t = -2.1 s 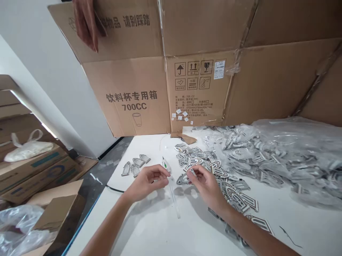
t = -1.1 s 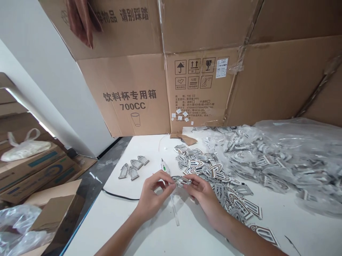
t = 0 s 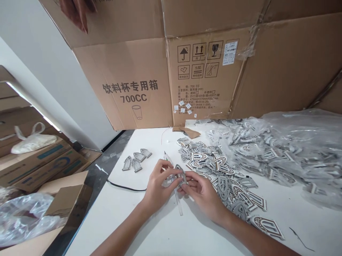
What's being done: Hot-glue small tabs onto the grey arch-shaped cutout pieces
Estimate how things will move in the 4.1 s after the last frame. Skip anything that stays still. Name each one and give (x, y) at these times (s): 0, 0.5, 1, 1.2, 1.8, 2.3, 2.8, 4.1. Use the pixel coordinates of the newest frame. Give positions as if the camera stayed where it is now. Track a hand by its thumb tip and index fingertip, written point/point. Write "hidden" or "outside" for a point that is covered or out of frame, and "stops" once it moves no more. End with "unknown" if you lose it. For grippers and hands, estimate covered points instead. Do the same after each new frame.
white hot glue gun: (168, 161) (168, 161) (168, 161) (168, 161) (168, 161) (168, 161) (174, 148) hidden
grey arch-shaped cutout: (180, 177) (173, 173) (164, 167) (162, 165) (160, 174) (161, 173) (169, 165) (162, 158)
left hand: (179, 177)/(182, 173) (177, 175)/(175, 176) (167, 167)/(171, 162) (165, 161)/(169, 163) (164, 174)/(163, 179) (165, 173)/(162, 180) (171, 159)/(180, 163) (168, 161)/(165, 161)
right hand: (181, 183)/(179, 176) (183, 181)/(184, 172) (182, 182)/(183, 178) (182, 183)/(182, 179) (182, 184)/(182, 180) (184, 179)/(184, 177) (175, 169)/(171, 157) unknown

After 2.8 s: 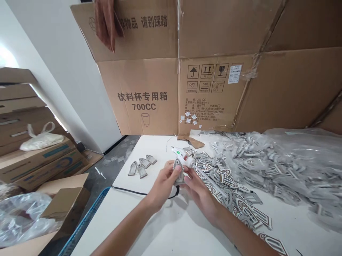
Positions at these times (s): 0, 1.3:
grey arch-shaped cutout: (178, 172) (171, 165)
left hand: (181, 166)/(188, 170) (177, 168)/(173, 168)

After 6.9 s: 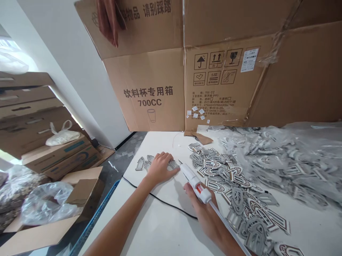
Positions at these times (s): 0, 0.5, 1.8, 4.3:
white hot glue gun: (194, 182) (205, 182) (208, 169) (208, 171)
left hand: (178, 169)/(174, 163) (186, 166)/(195, 157) (186, 191)/(184, 187) (184, 184)/(189, 186)
right hand: (188, 182)/(188, 192) (195, 181)/(193, 191) (197, 172)/(194, 171) (196, 172)/(194, 176)

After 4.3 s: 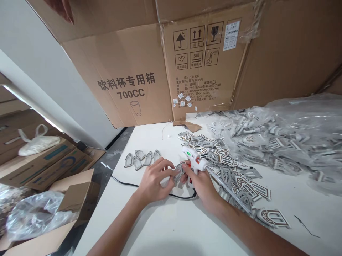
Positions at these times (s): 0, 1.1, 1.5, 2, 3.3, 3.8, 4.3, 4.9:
white hot glue gun: (195, 159) (182, 169) (184, 171) (185, 171) (180, 175) stops
grey arch-shaped cutout: (180, 173) (164, 155) (165, 156) (164, 156) (155, 157) stops
left hand: (173, 176)/(178, 176) (166, 158)/(162, 158) (167, 159)/(163, 159) (167, 159)/(162, 159) (161, 155)/(153, 156) stops
right hand: (183, 162)/(183, 166) (175, 173)/(177, 184) (175, 173)/(178, 186) (175, 173)/(178, 185) (173, 179)/(184, 190) (172, 178)/(187, 190) stops

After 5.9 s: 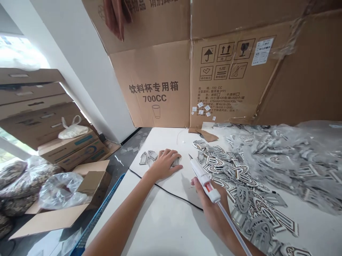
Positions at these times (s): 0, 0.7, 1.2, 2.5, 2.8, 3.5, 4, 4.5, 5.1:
white hot glue gun: (204, 179) (202, 181) (202, 180) (205, 179) (204, 176) (201, 140) (234, 135) (226, 133) (207, 137)
grey arch-shaped cutout: (176, 161) (176, 163) (176, 163) (176, 163) (176, 163) (176, 163) (176, 163) (169, 166) (167, 169)
grey arch-shaped cutout: (144, 159) (144, 160) (145, 162) hidden (128, 173) (126, 175) stops
grey arch-shaped cutout: (151, 162) (146, 162) hidden hidden (131, 173) stops
grey arch-shaped cutout: (152, 154) (152, 154) (153, 156) hidden (147, 167) (147, 167) (147, 167) (147, 167) (145, 172)
left hand: (183, 167)/(183, 159) (153, 168)/(150, 152) (151, 164)/(154, 156) (161, 165)/(160, 153) (140, 177)/(138, 160) (141, 155)/(135, 146) (178, 157)/(175, 151) (179, 172)/(177, 160) (153, 174)/(152, 165)
right hand: (196, 179)/(196, 190) (193, 182)/(191, 187) (194, 182)/(192, 187) (193, 180)/(192, 188) (191, 177)/(189, 186) (193, 139)/(191, 138) (224, 128)/(217, 133) (218, 130)/(212, 135) (198, 136)/(196, 142)

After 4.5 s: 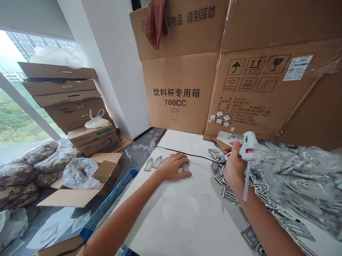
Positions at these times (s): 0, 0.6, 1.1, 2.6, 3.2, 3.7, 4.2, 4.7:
white hot glue gun: (248, 146) (228, 146) stops
grey arch-shaped cutout: (182, 163) (182, 163) (181, 162) (181, 171) hidden hidden hidden hidden
grey arch-shaped cutout: (185, 167) (188, 170) (188, 170) (188, 170) (187, 176) (181, 172) (182, 172) (186, 176)
grey arch-shaped cutout: (163, 162) (162, 168) hidden (167, 170) (162, 170) stops
grey arch-shaped cutout: (173, 163) (173, 163) hidden (171, 171) hidden hidden hidden (171, 164)
left hand: (193, 175)/(191, 164) (167, 173)/(167, 164) (192, 176)/(189, 157) (176, 177)/(177, 165) (199, 184)/(196, 173) (190, 175)/(188, 168) (185, 174)/(188, 170) (190, 190)/(189, 183)
right hand: (240, 141)/(231, 145) (219, 143)/(214, 149) (219, 142)/(216, 150) (219, 143)/(213, 152) (216, 145)/(211, 152) (216, 144)/(211, 153) (217, 144)/(211, 153) (217, 145)/(211, 150)

